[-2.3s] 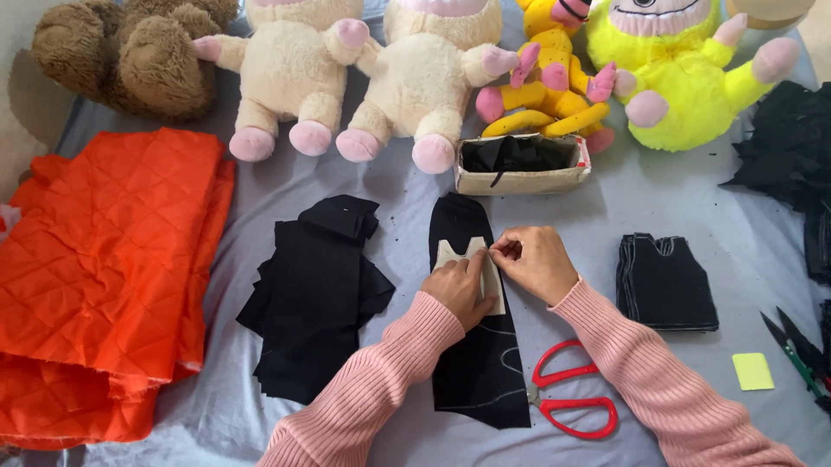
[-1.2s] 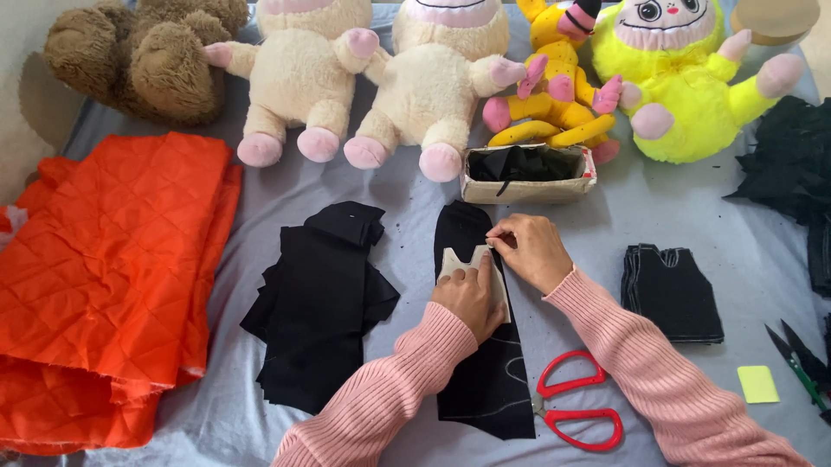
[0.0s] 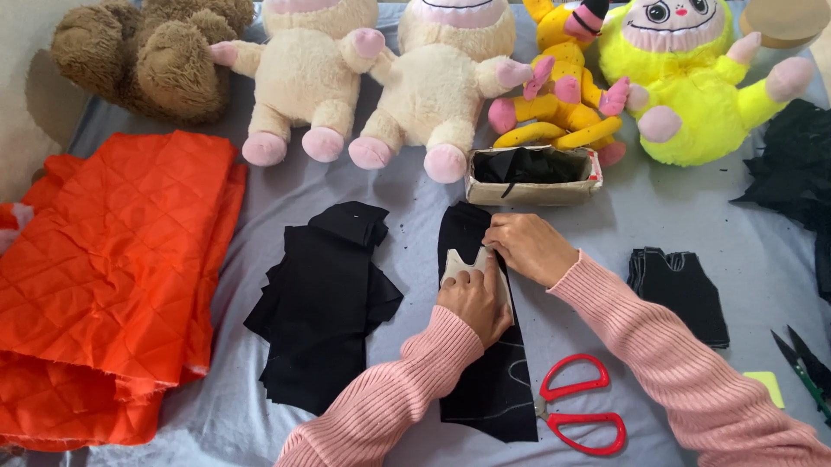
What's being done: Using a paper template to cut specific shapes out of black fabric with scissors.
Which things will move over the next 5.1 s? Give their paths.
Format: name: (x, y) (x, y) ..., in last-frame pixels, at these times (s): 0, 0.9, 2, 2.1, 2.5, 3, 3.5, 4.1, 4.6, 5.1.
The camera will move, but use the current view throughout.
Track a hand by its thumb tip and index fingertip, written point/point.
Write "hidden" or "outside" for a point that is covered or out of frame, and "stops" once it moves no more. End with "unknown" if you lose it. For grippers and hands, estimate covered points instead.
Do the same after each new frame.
small white chalk piece: (484, 244) hidden (481, 247) (481, 247) (477, 251) (472, 255) (467, 260) (465, 257) (465, 257) (461, 251)
left hand: (507, 311)/(489, 254) (505, 312)/(485, 274) (502, 308)/(491, 270) (503, 306)/(491, 270) (503, 305)/(486, 283) (504, 303)/(490, 272) (504, 302)/(491, 272) (504, 298)/(495, 267) stops
right hand: (494, 242)/(498, 251) (482, 241)/(486, 252) (485, 242)/(489, 245) (484, 243)/(488, 246) (478, 245)/(482, 256) (474, 260)/(482, 264) (473, 257)/(476, 261) (469, 259)/(471, 258) (465, 253)/(469, 254) (462, 249)/(461, 229)

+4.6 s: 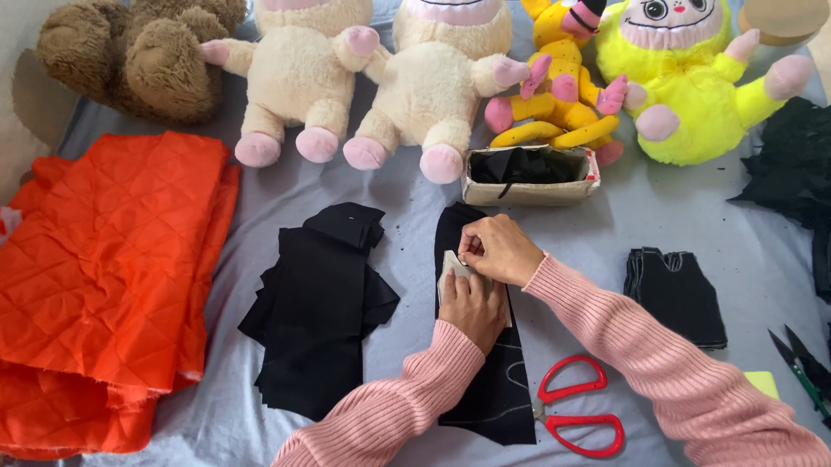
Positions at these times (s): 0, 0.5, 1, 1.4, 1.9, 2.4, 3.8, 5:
small white chalk piece: (462, 259) (458, 253) (457, 252) (462, 257) (455, 248) (455, 248) (456, 244) (451, 239)
right hand: (463, 256)/(467, 257) (460, 251)/(458, 232) (457, 248)/(461, 231) (467, 258)/(468, 240) (460, 246)/(461, 237) (461, 245)/(463, 247) (462, 243)/(465, 243) (457, 238)/(462, 235)

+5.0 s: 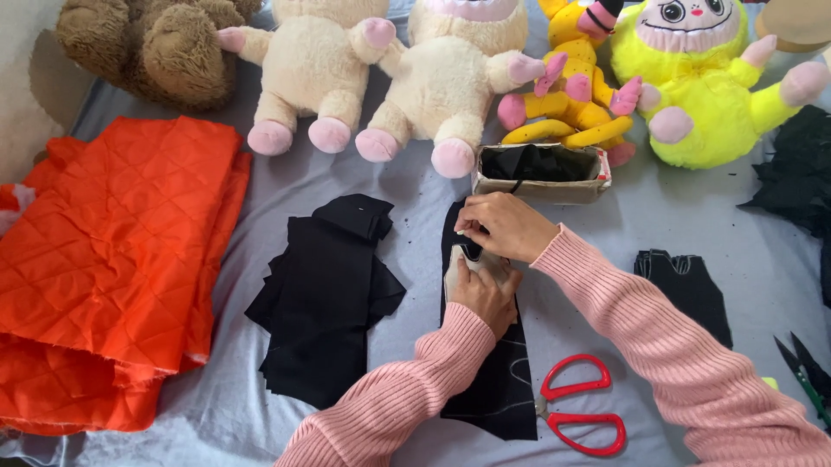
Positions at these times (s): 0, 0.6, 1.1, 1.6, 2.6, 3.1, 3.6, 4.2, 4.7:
right hand: (465, 233)/(470, 231) (463, 242)/(466, 241) (454, 242)/(458, 247) (452, 235)/(458, 244) (451, 250)/(453, 259) (453, 250)/(456, 260) (446, 263)/(452, 273) (451, 256)/(453, 262) (458, 252)/(456, 256)

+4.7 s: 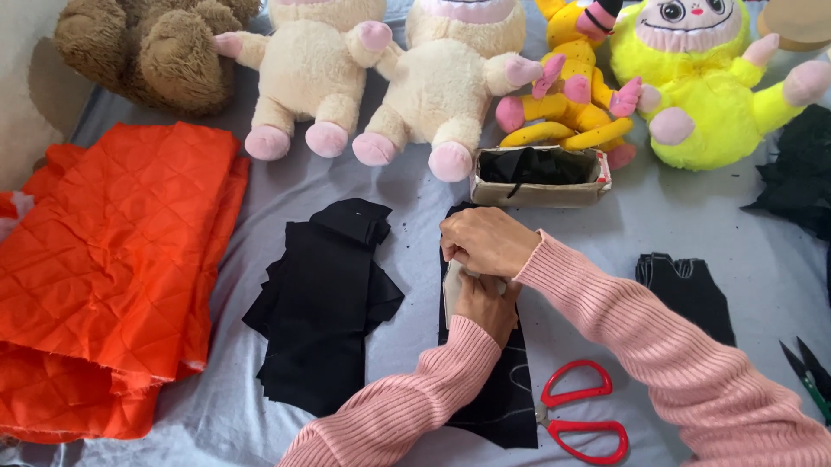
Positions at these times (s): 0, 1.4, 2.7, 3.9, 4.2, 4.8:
left hand: (512, 311)/(511, 272) (503, 305)/(491, 308) (486, 285)/(492, 269) (497, 298)/(491, 274) (499, 297)/(493, 273) (483, 294)/(486, 280)
right hand: (455, 255)/(454, 259) (434, 279)/(443, 286) (482, 247)/(482, 241) (516, 255)/(497, 247) stops

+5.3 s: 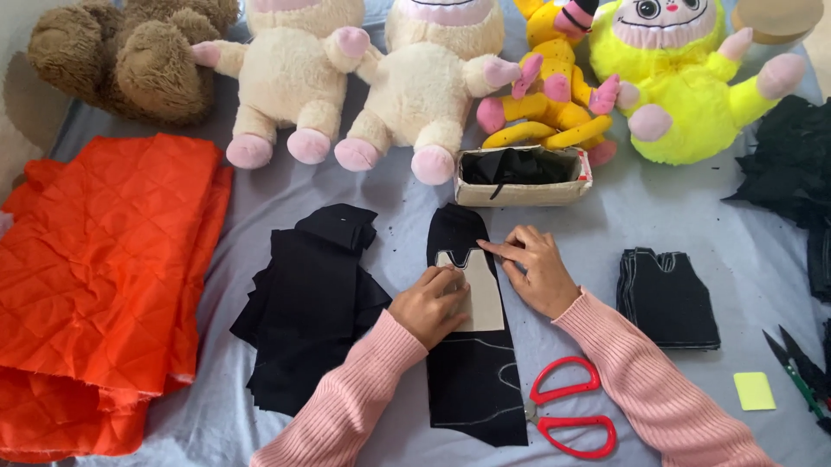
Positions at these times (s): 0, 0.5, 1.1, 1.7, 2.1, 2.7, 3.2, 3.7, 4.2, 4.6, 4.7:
small white chalk piece: hidden (501, 261) (497, 263) (496, 261) (496, 260) (490, 261) (498, 281) (497, 276) (500, 293) (503, 300) (504, 309)
left hand: (467, 312)/(464, 293) (468, 324)/(474, 293) (469, 323)/(474, 292) (469, 324)/(474, 290) (468, 323)/(474, 290) (469, 318)/(479, 296) (469, 318)/(483, 299) (480, 324)/(481, 300) (487, 327)/(480, 303) (485, 322)/(479, 301) (483, 321)/(479, 302)
right hand: (502, 259)/(480, 247) (504, 262)/(489, 250) (498, 263)/(493, 255) (497, 261)/(494, 256) (497, 262)/(494, 256) (490, 264)/(490, 260) (501, 285)/(501, 285) (497, 278)/(500, 278) (501, 296)/(504, 299) (501, 304)/(507, 305) (502, 313)/(509, 317)

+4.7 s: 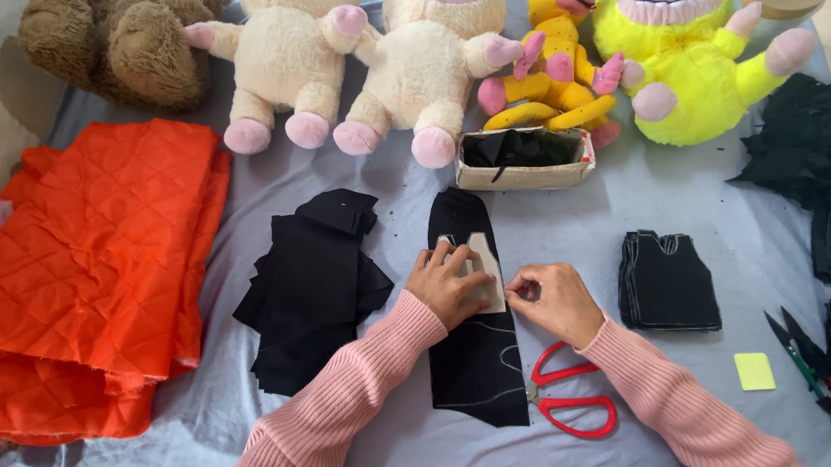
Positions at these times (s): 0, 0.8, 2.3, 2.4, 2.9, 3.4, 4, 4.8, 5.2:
small white chalk piece: (506, 292) (507, 303) (491, 315) (476, 315) (493, 314) (468, 316) (489, 302) (525, 277) (472, 252)
left hand: (486, 304)/(481, 285) (488, 305)/(480, 285) (452, 298)/(476, 281) (452, 297)/(476, 280) (448, 298)/(475, 281) (445, 299)/(474, 281) (446, 297)/(474, 280) (490, 307)/(485, 287) (497, 306)/(484, 279)
right hand: (505, 296)/(512, 299) (507, 307)/(510, 312) (496, 314)/(503, 322) (482, 315)/(487, 321) (497, 314)/(505, 321) (474, 315)/(477, 320) (462, 317)/(469, 322) (524, 279)/(519, 277) (473, 257)/(470, 252)

